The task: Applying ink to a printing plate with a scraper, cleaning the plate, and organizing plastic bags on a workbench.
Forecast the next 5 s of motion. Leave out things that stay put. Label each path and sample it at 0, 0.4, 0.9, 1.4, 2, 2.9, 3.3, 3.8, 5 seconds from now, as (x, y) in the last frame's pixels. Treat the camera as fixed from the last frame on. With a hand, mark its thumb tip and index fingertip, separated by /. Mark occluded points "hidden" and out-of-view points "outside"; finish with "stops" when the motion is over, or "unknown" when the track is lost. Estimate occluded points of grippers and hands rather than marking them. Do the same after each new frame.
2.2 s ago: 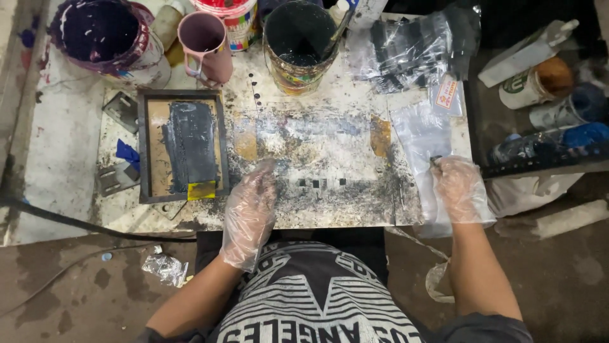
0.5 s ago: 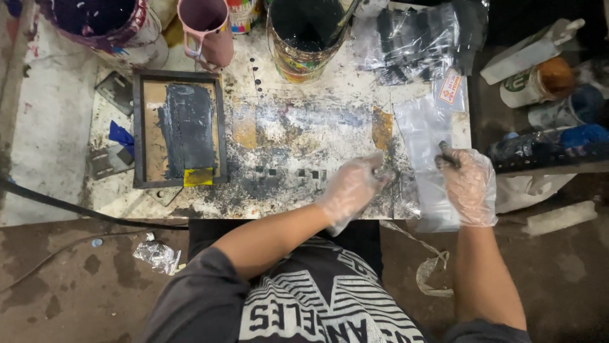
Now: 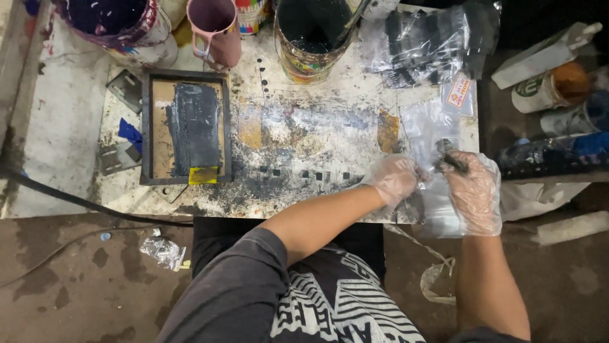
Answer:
clear plastic bag: (436, 162) (433, 164) (360, 139) (300, 138) (306, 198) (345, 176) (347, 130) (356, 122) (335, 167)
left hand: (414, 176)/(416, 185) (404, 166)/(409, 165) (330, 131)/(333, 137) (289, 144)/(290, 145) (313, 172)/(307, 174) (312, 196)/(304, 141) (306, 197)/(288, 160) (315, 153)/(307, 119) (270, 160)/(289, 167)
right hand: (442, 165)/(446, 155) (459, 160)/(455, 152) (525, 151)/(522, 150) (435, 165)/(436, 146) (315, 198)/(334, 146) (400, 149)/(392, 151) (421, 112)/(422, 107) (436, 108)/(446, 94) (425, 143)/(423, 129)

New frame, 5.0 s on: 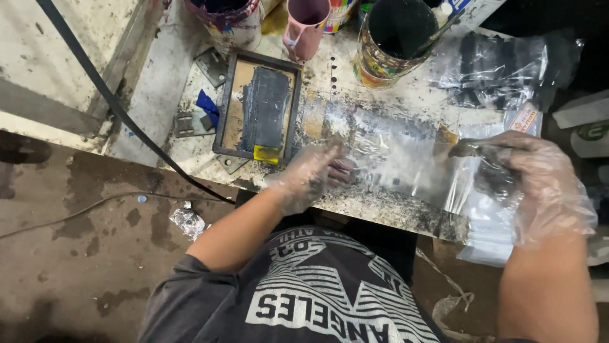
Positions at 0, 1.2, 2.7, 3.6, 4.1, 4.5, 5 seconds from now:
clear plastic bag: (404, 164) (383, 139) (384, 133) (391, 138) (372, 140) stops
left hand: (341, 147)/(353, 158) (322, 117)/(320, 122) (344, 116)/(346, 120) (353, 110)/(347, 113) (327, 123)/(322, 123) (311, 126)/(309, 127) (313, 124)/(311, 130)
right hand: (490, 160)/(490, 146) (443, 145)/(447, 128) (423, 157)/(429, 149) (383, 190)/(366, 163) (433, 169)/(431, 155) (424, 178)/(431, 176) (422, 174)/(430, 169)

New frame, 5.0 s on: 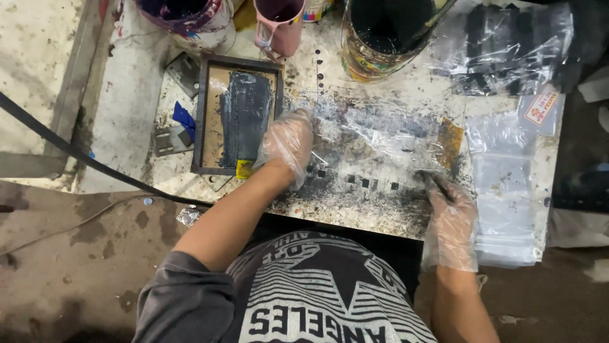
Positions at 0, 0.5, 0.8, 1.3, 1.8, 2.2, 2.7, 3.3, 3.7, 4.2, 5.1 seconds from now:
clear plastic bag: (373, 141) (374, 139) (369, 141) (371, 146) (376, 142) (370, 144) (361, 147) stops
wooden screen printing frame: (238, 116) (238, 116) (238, 116) (238, 116) (238, 116) (238, 116) (238, 116) (240, 117) (241, 116) (253, 119) (402, 161)
left hand: (303, 127)/(302, 134) (301, 128)/(290, 130) (301, 119)/(292, 115) (323, 171)/(324, 153) (334, 192)/(342, 157) (327, 194)/(326, 168) (319, 173)/(312, 142) (196, 144)/(189, 148) (196, 140)/(179, 124) (211, 152)/(204, 159) (364, 169)/(353, 174)
right hand: (424, 184)/(433, 176) (417, 181)/(427, 175) (417, 191)/(427, 183) (430, 199)/(438, 189) (436, 185)/(439, 169) (412, 196)/(416, 178) (425, 195)/(428, 186) (423, 199)/(428, 189) (425, 202)/(431, 190) (429, 203)/(436, 191) (441, 220)/(442, 214)

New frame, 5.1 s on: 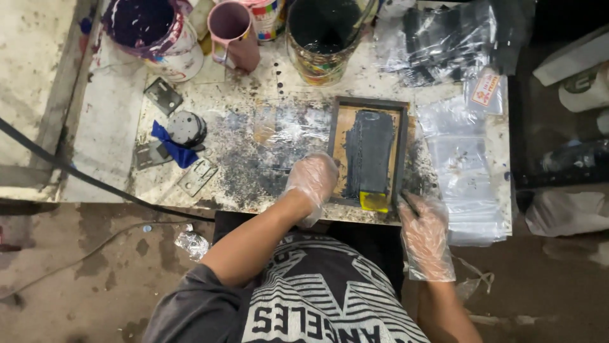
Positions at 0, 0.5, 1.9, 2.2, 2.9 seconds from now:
left hand: (331, 164)/(323, 171) (325, 171)/(318, 180) (328, 173)/(322, 181) (326, 173)/(321, 182) (279, 91)/(270, 92)
right hand: (400, 200)/(402, 194) (418, 199)/(419, 198) (408, 201)/(410, 200) (410, 201)/(410, 198) (413, 186)/(414, 186)

